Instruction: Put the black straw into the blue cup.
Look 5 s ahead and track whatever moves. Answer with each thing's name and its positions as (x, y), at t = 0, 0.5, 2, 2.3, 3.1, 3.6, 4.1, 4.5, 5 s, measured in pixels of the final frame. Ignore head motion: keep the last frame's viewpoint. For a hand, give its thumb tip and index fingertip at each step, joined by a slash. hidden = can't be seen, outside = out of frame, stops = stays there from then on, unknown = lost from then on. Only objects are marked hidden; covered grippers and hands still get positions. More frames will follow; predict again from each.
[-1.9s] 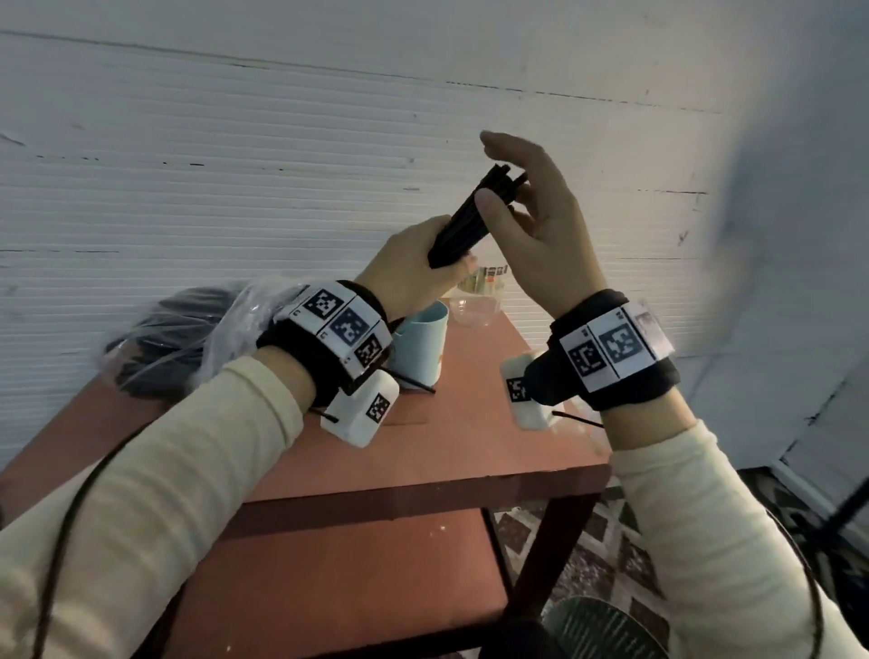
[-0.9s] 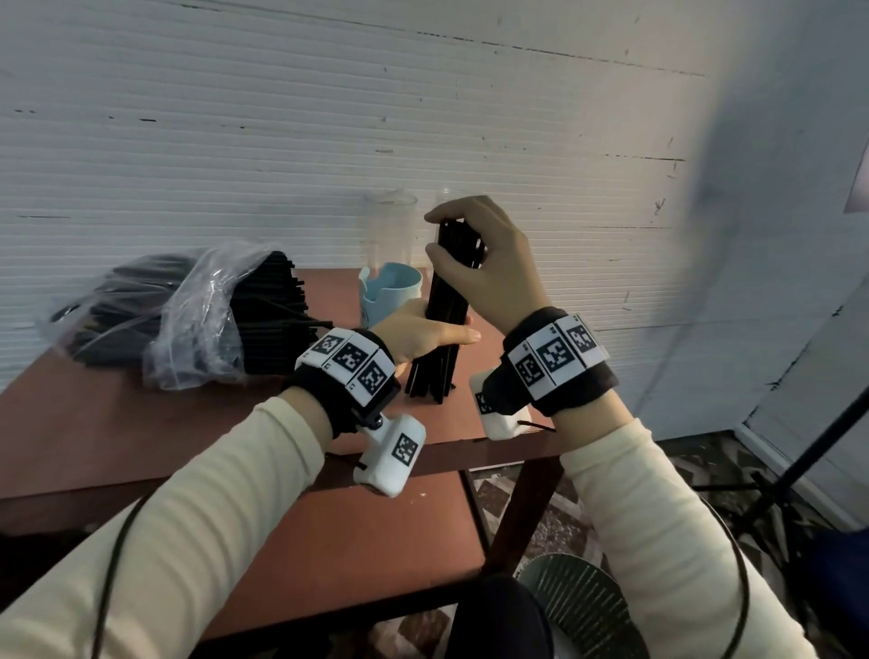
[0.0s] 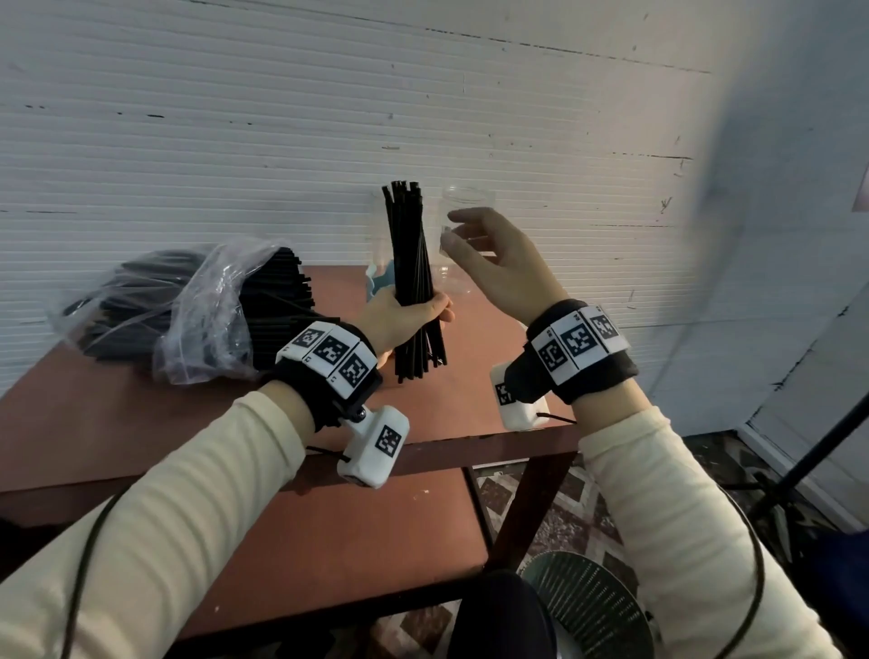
bundle of black straws: (413, 279) (434, 299) (514, 162) (456, 223) (419, 239) stops
single black straw: (362, 334) (362, 334) (362, 334) (362, 334) (362, 334) (362, 334) (285, 319) (260, 266) (474, 123)
light blue cup: (380, 281) (380, 281) (440, 304) (436, 306) (431, 304) (409, 309) stops
plastic bag of black straws: (193, 312) (193, 312) (193, 312) (193, 312) (193, 312) (193, 312) (169, 323) (170, 319) (226, 298)
left hand: (449, 300)/(452, 309) (459, 340)/(461, 336) (476, 311)/(425, 283) (467, 314)/(427, 285) (476, 315)/(451, 284) (295, 241)/(307, 226) (227, 302)/(247, 262) (220, 278)/(248, 247) (274, 251)/(301, 220)
right hand: (444, 235)/(449, 216) (405, 254)/(429, 175) (500, 148)/(504, 157) (435, 223)/(453, 229) (457, 213)/(466, 206) (381, 334)/(384, 334) (377, 338)/(379, 329) (356, 271)/(362, 263) (505, 99)/(504, 96)

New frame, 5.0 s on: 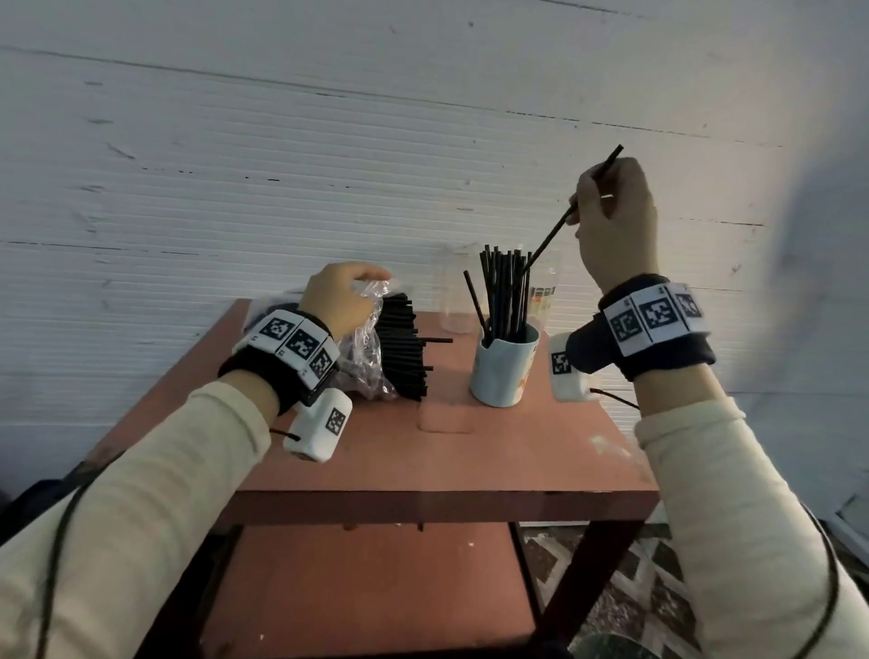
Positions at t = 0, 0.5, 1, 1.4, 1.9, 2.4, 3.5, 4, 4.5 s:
bundle of black straws: hidden hidden hidden hidden hidden (351, 344) (465, 288) (465, 354) (459, 345)
plastic bag of black straws: (356, 347) (345, 361) (322, 359) (297, 352) (293, 360) (293, 361) (310, 338) stops
left hand: (365, 299)/(391, 274) (363, 346)/(381, 309) (327, 328)/(360, 297) (297, 319)/(328, 285) (319, 332)/(336, 296) (317, 331)/(335, 292) (449, 314)/(429, 317) (506, 355)/(497, 357) (497, 352)/(482, 386)
right hand: (588, 181)/(586, 178) (491, 266)/(492, 233) (353, 372)/(348, 344) (343, 346)/(320, 333) (325, 367)/(321, 346) (335, 367)/(327, 357) (469, 276)/(464, 231) (452, 283)/(444, 276) (454, 294)/(487, 224)

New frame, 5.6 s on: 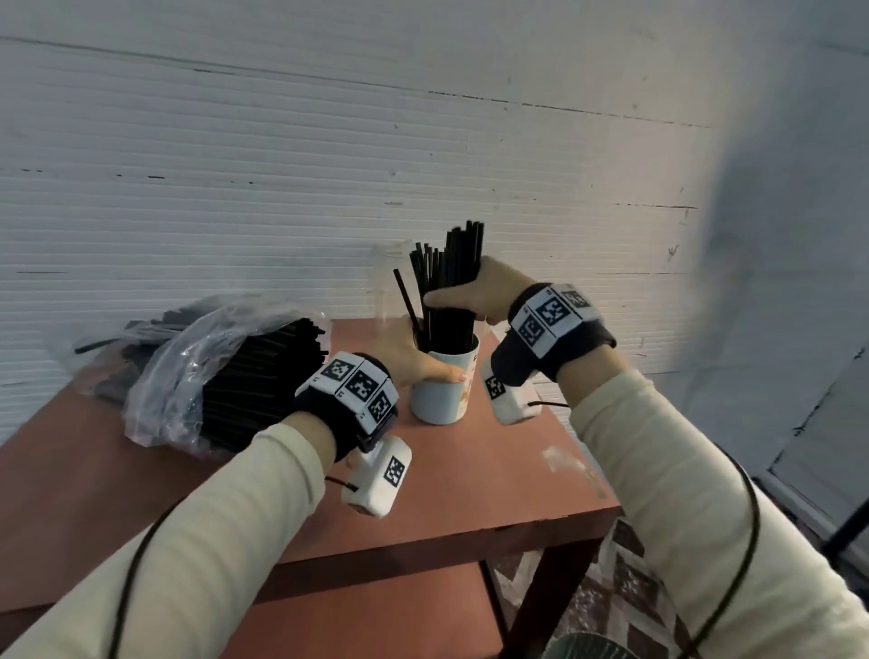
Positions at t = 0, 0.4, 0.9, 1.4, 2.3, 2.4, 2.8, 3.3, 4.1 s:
bundle of black straws: hidden hidden hidden hidden (234, 369) (236, 366) (247, 360) (291, 359) (338, 260)
light blue cup: (444, 385) (441, 383) (394, 404) stops
plastic bag of black straws: (206, 375) (206, 375) (206, 375) (202, 401) (164, 403) (162, 402) (163, 403) (193, 388) (193, 388)
left hand: (479, 379)/(451, 341) (463, 378)/(437, 331) (433, 373)/(382, 313) (229, 340)/(215, 309) (171, 351)/(187, 318) (170, 351)/(187, 317) (182, 346)/(194, 316) (276, 401)/(292, 356) (346, 299)/(339, 291)
right hand: (425, 295)/(449, 298) (427, 259)/(434, 216) (424, 238)/(425, 214) (229, 376)/(233, 364) (237, 388)/(200, 379) (240, 388)/(201, 376) (252, 383)/(212, 368) (312, 387)/(271, 372) (382, 217)/(388, 156)

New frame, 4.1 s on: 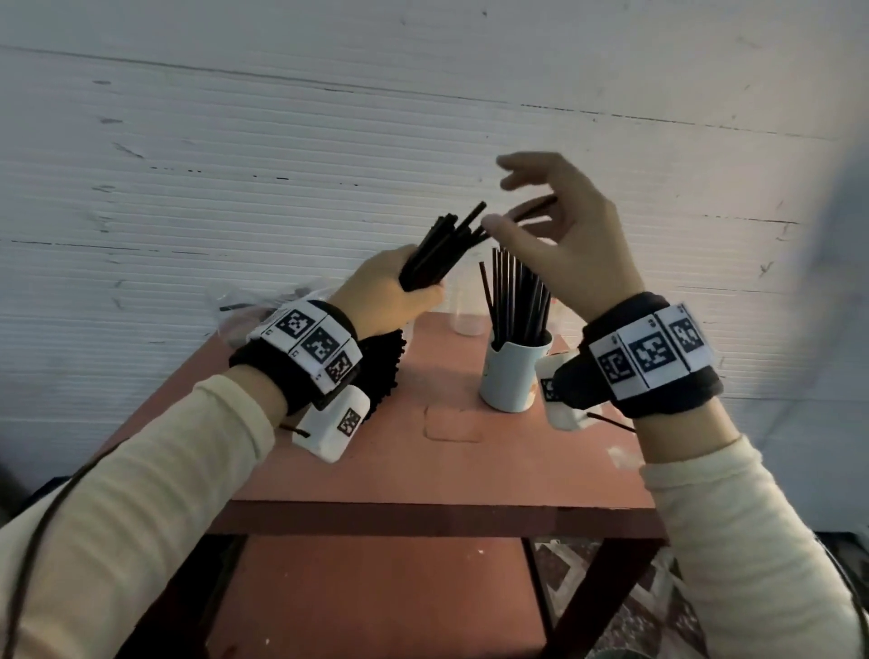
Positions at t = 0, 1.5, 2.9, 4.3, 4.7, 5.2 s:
bundle of black straws: (437, 253) (459, 356) (596, 237) (530, 304) hidden hidden
left hand: (440, 287)/(435, 280) (503, 382)/(491, 381) (561, 365)/(487, 295) (539, 367)/(523, 332) (535, 364)/(507, 329) (336, 299)/(350, 289)
right hand: (489, 215)/(498, 165) (454, 289)/(451, 276) (579, 205)/(586, 209) (526, 252)/(515, 244) (526, 243)/(531, 206) (358, 339)/(357, 331)

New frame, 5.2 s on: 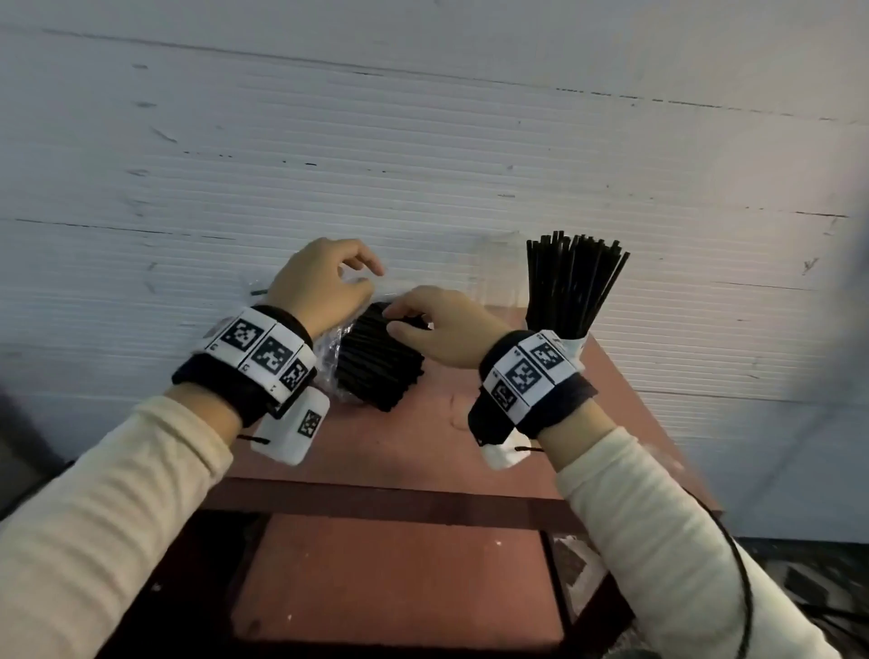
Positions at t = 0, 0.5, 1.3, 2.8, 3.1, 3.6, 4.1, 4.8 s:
bundle of black straws: hidden (364, 335) (395, 321) (501, 350) (507, 349) (559, 339) (649, 238) (608, 239)
light blue cup: (570, 349) (570, 349) (570, 349) (570, 349) (570, 349) (565, 357) (560, 364) (557, 359)
plastic bag of black straws: (350, 353) (322, 349) (327, 350) (346, 330) stops
left hand: (367, 284)/(382, 275) (321, 313)/(348, 292) (341, 313)/(348, 282) (539, 376)/(531, 365) (557, 382)/(535, 395) (584, 386)/(568, 397) (582, 350)/(510, 267) (559, 361)/(547, 308)
right hand: (389, 325)/(386, 318) (356, 348)/(356, 322) (403, 340)/(377, 334) (488, 296)/(480, 270) (498, 299)/(504, 278) (513, 343)/(517, 332) (613, 217)/(620, 225) (582, 217)/(596, 224)

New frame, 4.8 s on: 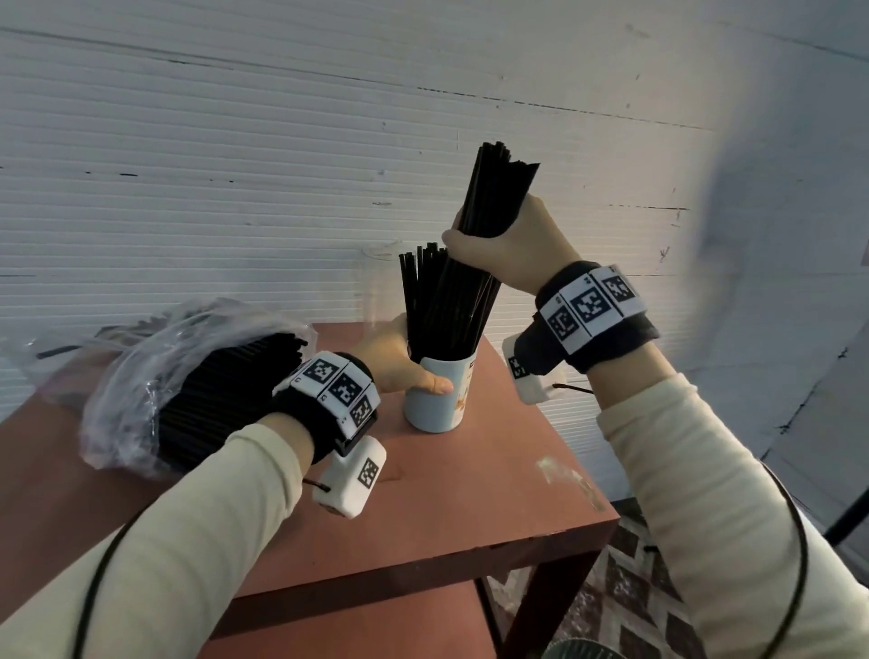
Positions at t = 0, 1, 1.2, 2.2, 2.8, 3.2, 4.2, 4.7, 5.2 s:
bundle of black straws: (478, 251) (457, 277) (457, 281) hidden hidden hidden hidden hidden hidden
light blue cup: (440, 391) (443, 395) (442, 395) (441, 396) (440, 394) (435, 397) (438, 393) (437, 395) (414, 402)
left hand: (449, 384)/(432, 326) (448, 386)/(431, 322) (447, 384)/(430, 320) (453, 391)/(433, 326) (451, 384)/(425, 324) (446, 380)/(418, 325) (451, 383)/(423, 324) (456, 380)/(419, 328) (312, 323)/(335, 306)
right hand: (447, 230)/(465, 236) (455, 240)/(460, 199) (463, 226)/(455, 202) (444, 251)/(421, 221) (451, 260)/(451, 230) (401, 277)/(417, 251) (456, 250)/(454, 228) (425, 279)/(418, 243) (349, 291)/(342, 285)

